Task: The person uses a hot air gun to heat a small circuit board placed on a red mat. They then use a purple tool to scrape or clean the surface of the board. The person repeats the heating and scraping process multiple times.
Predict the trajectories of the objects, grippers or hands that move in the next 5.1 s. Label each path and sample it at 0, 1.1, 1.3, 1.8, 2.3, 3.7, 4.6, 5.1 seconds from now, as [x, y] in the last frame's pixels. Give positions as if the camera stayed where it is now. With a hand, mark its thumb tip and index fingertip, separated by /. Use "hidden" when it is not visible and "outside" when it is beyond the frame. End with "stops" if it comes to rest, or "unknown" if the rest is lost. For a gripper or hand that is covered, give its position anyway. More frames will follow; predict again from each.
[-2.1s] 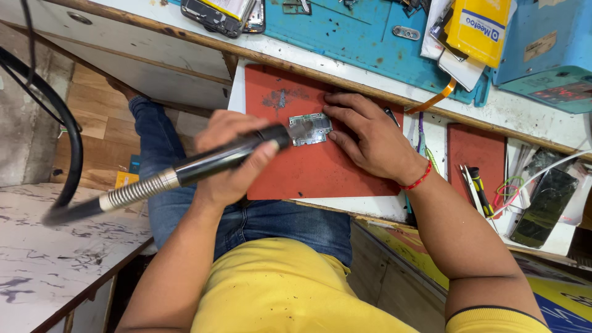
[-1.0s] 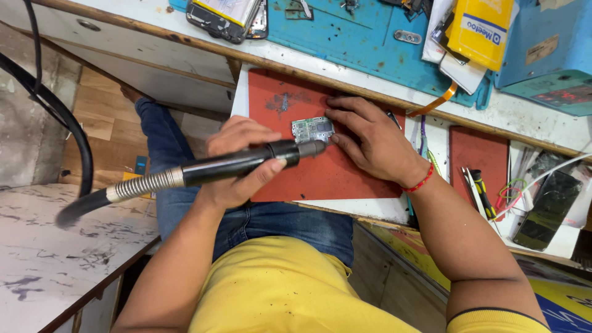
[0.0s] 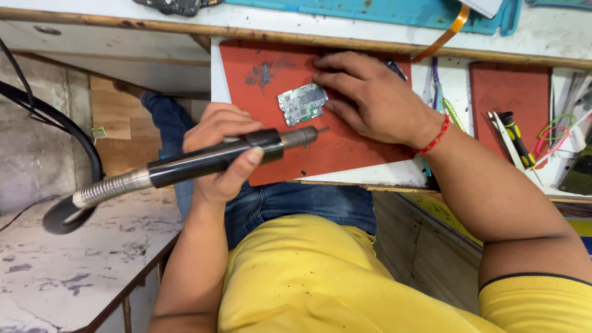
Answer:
black hot air gun: [185, 165] [189, 173] [179, 167] [177, 169] [170, 165] stops
small green circuit board: [302, 104] [297, 99] [297, 99] [296, 93] [303, 95] [307, 98] stops
left hand: [261, 151]/[254, 127] [267, 154]/[256, 126] [259, 141]/[246, 117] [252, 139]/[241, 116] [245, 134]/[235, 114] [238, 132]/[227, 118] [235, 124]/[225, 110] [236, 124]/[226, 110]

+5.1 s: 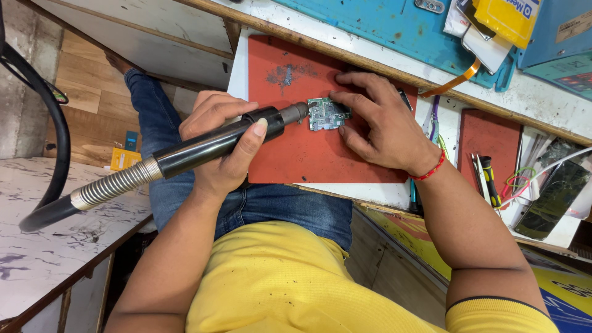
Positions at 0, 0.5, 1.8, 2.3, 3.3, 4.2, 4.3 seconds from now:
black hot air gun: [187, 155] [189, 155] [193, 160] [201, 157] [199, 158] [206, 164] [205, 161]
small green circuit board: [328, 113] [329, 114] [329, 113] [326, 114] [314, 109] [314, 112] [314, 114]
left hand: [266, 125]/[255, 109] [266, 126]/[257, 108] [273, 134]/[262, 112] [280, 134]/[267, 108] [281, 143]/[270, 115] [282, 149]/[271, 120] [280, 143]/[267, 116]
right hand: [347, 131]/[335, 95] [347, 131]/[334, 95] [346, 131]/[334, 96] [344, 125]/[339, 87] [340, 120]/[335, 89] stops

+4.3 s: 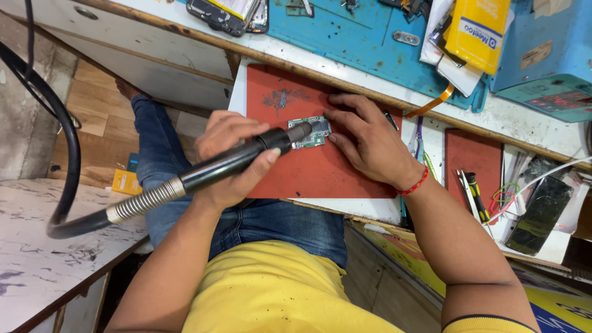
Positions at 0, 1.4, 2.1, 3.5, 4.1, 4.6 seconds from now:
black hot air gun: [207, 172] [195, 174] [200, 173] stops

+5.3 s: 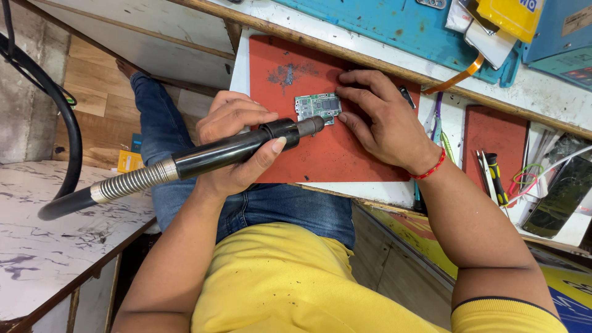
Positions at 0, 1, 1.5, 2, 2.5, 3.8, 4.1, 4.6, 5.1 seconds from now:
black hot air gun: [204, 159] [204, 159] [204, 158] [205, 160] [200, 148] [209, 159] [194, 150] [202, 146] [203, 155]
left hand: [282, 141]/[273, 121] [284, 145]/[275, 125] [282, 136]/[270, 115] [285, 137]/[272, 113] [279, 136]/[268, 113] [280, 137]/[270, 117] [276, 132]/[265, 111] stops

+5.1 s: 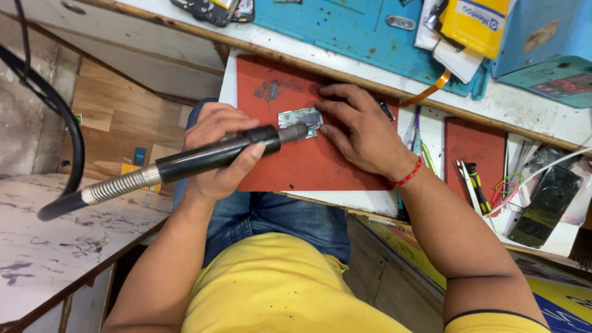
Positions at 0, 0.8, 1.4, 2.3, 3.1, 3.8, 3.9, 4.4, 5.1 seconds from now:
black hot air gun: [185, 162] [172, 155] [188, 161] [176, 163] [174, 161] [175, 159] [174, 159] [181, 160] [186, 163]
left hand: [258, 142]/[249, 122] [250, 135]/[242, 115] [263, 141]/[251, 118] [249, 139]/[240, 119] [253, 145]/[245, 127] [251, 142]/[243, 122] [246, 134]/[237, 117] [255, 138]/[245, 120] [260, 144]/[248, 120]

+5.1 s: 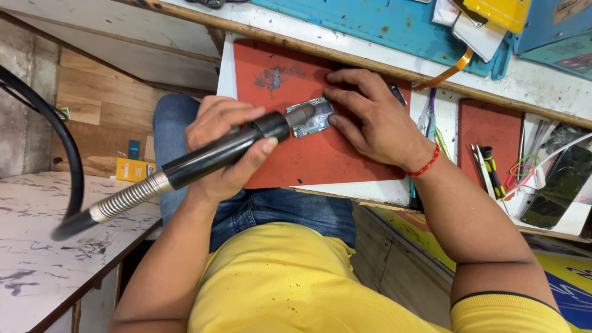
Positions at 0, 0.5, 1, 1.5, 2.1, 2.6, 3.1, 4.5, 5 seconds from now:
black hot air gun: [193, 165] [192, 165] [195, 169] [189, 166] [194, 165] [192, 167] [180, 162] [194, 167] [193, 163]

